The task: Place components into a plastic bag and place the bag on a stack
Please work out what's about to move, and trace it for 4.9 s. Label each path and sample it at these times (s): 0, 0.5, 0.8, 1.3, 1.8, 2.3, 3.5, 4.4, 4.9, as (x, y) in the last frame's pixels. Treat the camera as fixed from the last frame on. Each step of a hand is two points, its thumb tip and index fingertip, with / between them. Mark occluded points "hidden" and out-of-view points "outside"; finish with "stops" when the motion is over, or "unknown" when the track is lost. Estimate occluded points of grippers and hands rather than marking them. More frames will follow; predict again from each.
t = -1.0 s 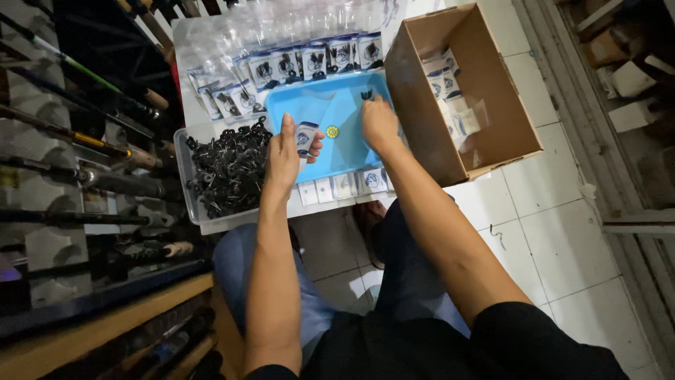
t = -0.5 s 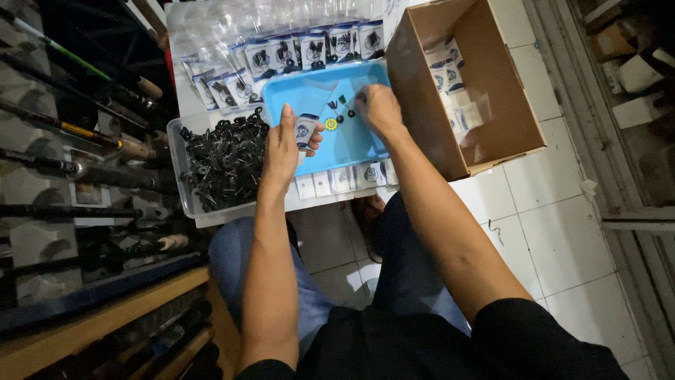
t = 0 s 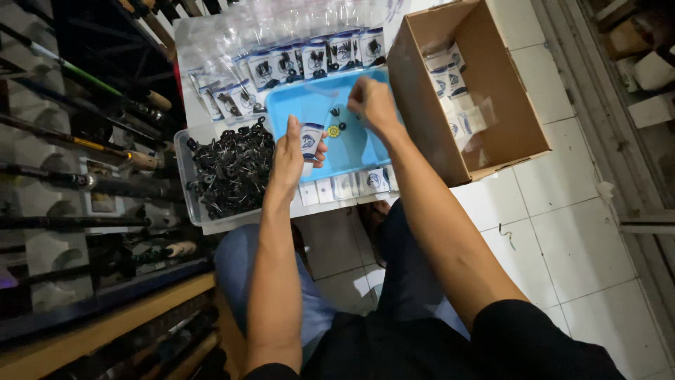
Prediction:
clear plastic bag with blue-white label: (311, 137) (318, 148) (322, 152) (323, 153) (327, 152) (319, 146) (325, 153) (321, 150) (320, 150)
small black ring component: (358, 115) (353, 98) hidden hidden hidden hidden hidden hidden hidden
small dark metal clip component: (335, 111) (335, 111) (335, 111) (335, 111) (334, 110) (352, 95) (334, 115) hidden hidden
left hand: (291, 118)/(327, 138) (310, 123)/(332, 151) (317, 125)/(335, 158) (318, 124)/(335, 160) (319, 125)/(339, 156) (307, 119)/(335, 145) (313, 122)/(338, 156) (307, 118)/(336, 150) (302, 116)/(335, 146)
right hand: (350, 101)/(351, 95) (356, 97)/(352, 82) (343, 122)/(339, 110) (333, 120)/(332, 119) (334, 117)/(333, 109) (352, 84)/(346, 80) (326, 128)/(322, 115) (335, 93)/(312, 99) (320, 115)/(304, 106)

